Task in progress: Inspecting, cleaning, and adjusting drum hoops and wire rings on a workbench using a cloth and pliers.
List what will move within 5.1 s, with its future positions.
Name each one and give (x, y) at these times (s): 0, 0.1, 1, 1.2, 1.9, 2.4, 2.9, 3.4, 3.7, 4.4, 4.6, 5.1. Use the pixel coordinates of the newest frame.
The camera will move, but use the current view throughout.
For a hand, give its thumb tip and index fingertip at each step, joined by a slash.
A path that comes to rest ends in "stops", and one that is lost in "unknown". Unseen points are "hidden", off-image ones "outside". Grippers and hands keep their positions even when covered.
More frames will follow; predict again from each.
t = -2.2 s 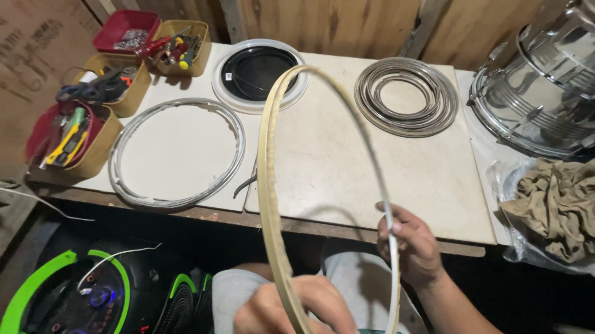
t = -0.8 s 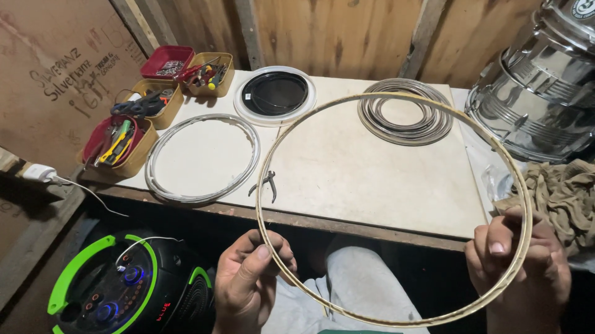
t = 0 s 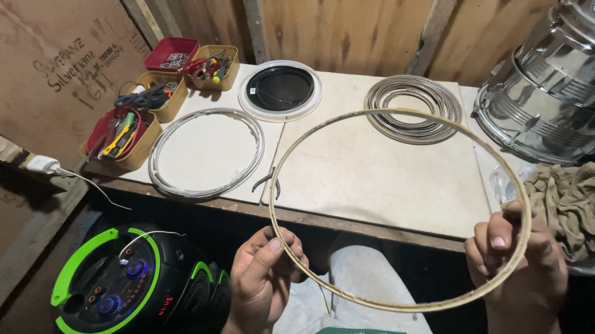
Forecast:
gold-colored metal hoop: (399, 210) (394, 208) (334, 216) (339, 206) (353, 176) (385, 134) (407, 106) (412, 108) stops
silver hoop with white scraps: (206, 152) (206, 152) (206, 152) (206, 152) (206, 152) (206, 152) (206, 152) (206, 152) (206, 152) (210, 150) (209, 150) (205, 139)
left hand: (279, 242)/(290, 238) (280, 241)/(292, 240) (270, 242)/(282, 249) (276, 228)/(284, 234) (304, 216)/(292, 208) (313, 184)/(304, 180) (317, 193)/(310, 186) (319, 193)/(312, 185) (317, 191)/(312, 184) (181, 184)/(169, 188) (174, 187)/(169, 196) (181, 167)/(180, 165)
right hand: (536, 240)/(505, 209) (524, 229)/(498, 205) (431, 210)/(409, 212) (429, 210)/(413, 208) (406, 211)/(413, 200) (422, 170)/(432, 162) (431, 134)/(447, 133) (446, 128)/(459, 132) (393, 163)/(394, 159) stops

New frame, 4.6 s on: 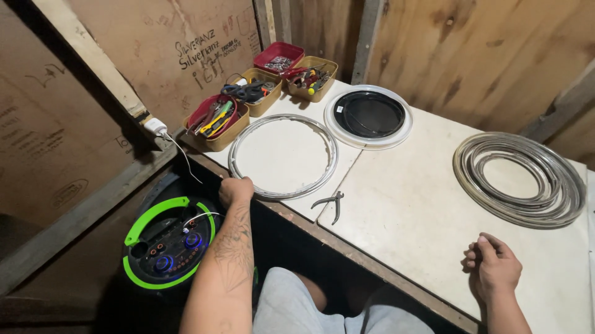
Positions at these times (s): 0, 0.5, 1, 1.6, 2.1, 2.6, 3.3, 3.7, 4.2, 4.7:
silver hoop with white scraps: (284, 156) (285, 146) (310, 143) (388, 206) (399, 219) stops
left hand: (243, 180)/(236, 186) (256, 166)/(256, 163) (309, 172)/(297, 169) (369, 239)/(363, 224) (350, 232)/(339, 217) (354, 228)/(349, 211) (349, 224)/(343, 207) (354, 221)/(348, 204) (352, 222)/(347, 206) (349, 224)/(344, 210)
right hand: (480, 238)/(480, 236) (479, 238)/(479, 235) (478, 238)/(480, 235) (480, 239)/(484, 236) (464, 240)/(468, 238) (458, 241)/(461, 240) (461, 240)/(463, 239) (486, 244)/(483, 238) (484, 243)/(482, 238) (482, 242)/(481, 238)

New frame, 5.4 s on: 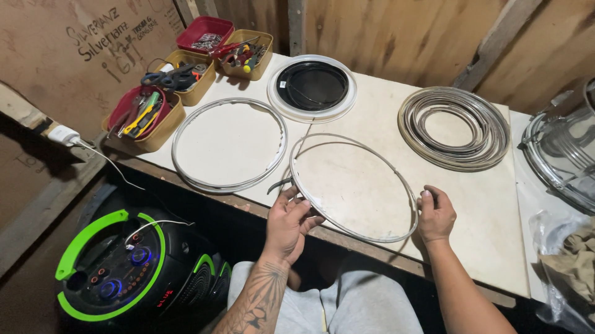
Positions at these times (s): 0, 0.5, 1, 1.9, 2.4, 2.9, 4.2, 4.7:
silver hoop with white scraps: (354, 187) (355, 195) (321, 215) (318, 214) (320, 217) (316, 214) (352, 222) (388, 206)
left hand: (306, 203)/(299, 190) (310, 212)/(298, 193) (267, 236)/(259, 209) (241, 239)/(236, 219) (241, 241)/(237, 219) (241, 244)/(234, 224) (294, 228)/(286, 214) (363, 267)/(361, 259)
right hand: (428, 192)/(428, 187) (404, 201)/(413, 191) (388, 211)/(393, 213) (395, 228)/(390, 222) (403, 247)/(396, 239) (398, 251)/(399, 247) (425, 242)/(415, 242) (437, 237)/(438, 230)

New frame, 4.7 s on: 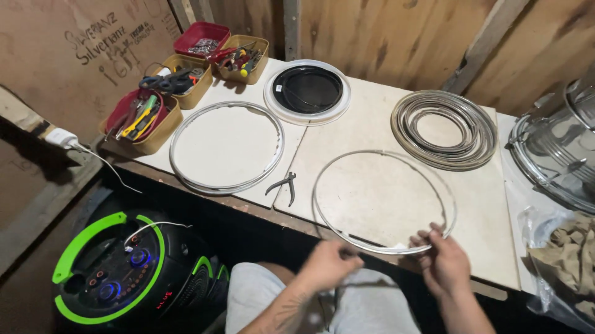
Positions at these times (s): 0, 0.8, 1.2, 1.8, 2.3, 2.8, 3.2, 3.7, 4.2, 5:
silver hoop with white scraps: (385, 201) (405, 173) (384, 175) (390, 205) (389, 202) (389, 202) (389, 202) (389, 202) (373, 206) (384, 174)
small dark pliers: (285, 185) (297, 181) (310, 189) (304, 213) (300, 214) (306, 218) (312, 219) (325, 223) (312, 234) (316, 250)
left hand: (361, 262)/(358, 255) (304, 186)/(300, 189) (305, 190)/(316, 189) (308, 218)/(314, 211) (301, 215)/(307, 211) (304, 216)/(311, 213) (310, 217)/(317, 214) (324, 221)/(331, 217) (312, 240)/(322, 229) (327, 261)/(320, 251)
right hand: (431, 233)/(432, 226) (471, 193)/(466, 187) (439, 198)/(441, 195) (436, 198)/(430, 204) (497, 220)/(522, 204) (566, 241)/(584, 231) (551, 242)/(590, 231) (497, 263)/(502, 256) (437, 205)/(431, 214) (445, 193)/(437, 193)

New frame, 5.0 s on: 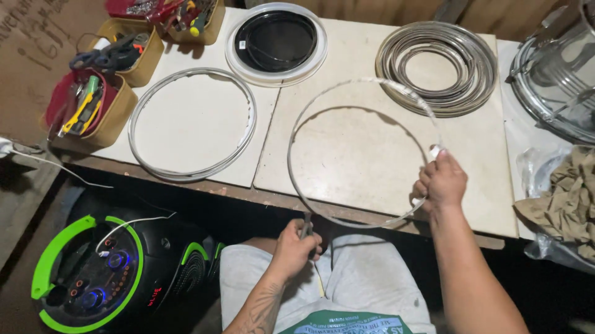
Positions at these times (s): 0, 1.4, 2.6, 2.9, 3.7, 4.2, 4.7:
silver hoop with white scraps: (365, 152) outside outside outside outside outside outside
small dark pliers: (306, 231) (360, 179) (353, 184) stops
left hand: (319, 239)/(311, 229) (358, 196)/(369, 193) (352, 200)/(344, 206) (355, 198)/(351, 207) (356, 197)/(345, 202) (352, 198)/(344, 202) (354, 202)/(342, 204)
right hand: (441, 150)/(432, 151) outside/(580, 75) outside/(593, 85) outside outside outside outside

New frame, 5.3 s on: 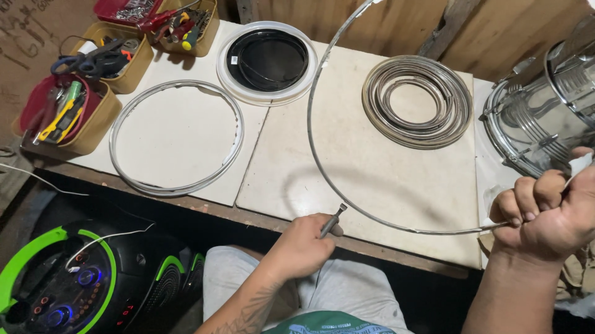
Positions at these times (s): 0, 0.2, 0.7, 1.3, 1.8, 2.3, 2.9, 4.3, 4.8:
left hand: (327, 240)/(340, 238) (325, 241)/(341, 238) (329, 239)/(344, 236) (335, 231)/(332, 241) (331, 234)/(336, 242) stops
right hand: (589, 165)/(576, 158) (587, 167)/(574, 157) (592, 175)/(580, 164) (594, 181)/(576, 162) (594, 165)/(572, 151) (594, 174)/(574, 157) (592, 176)/(569, 154) stops

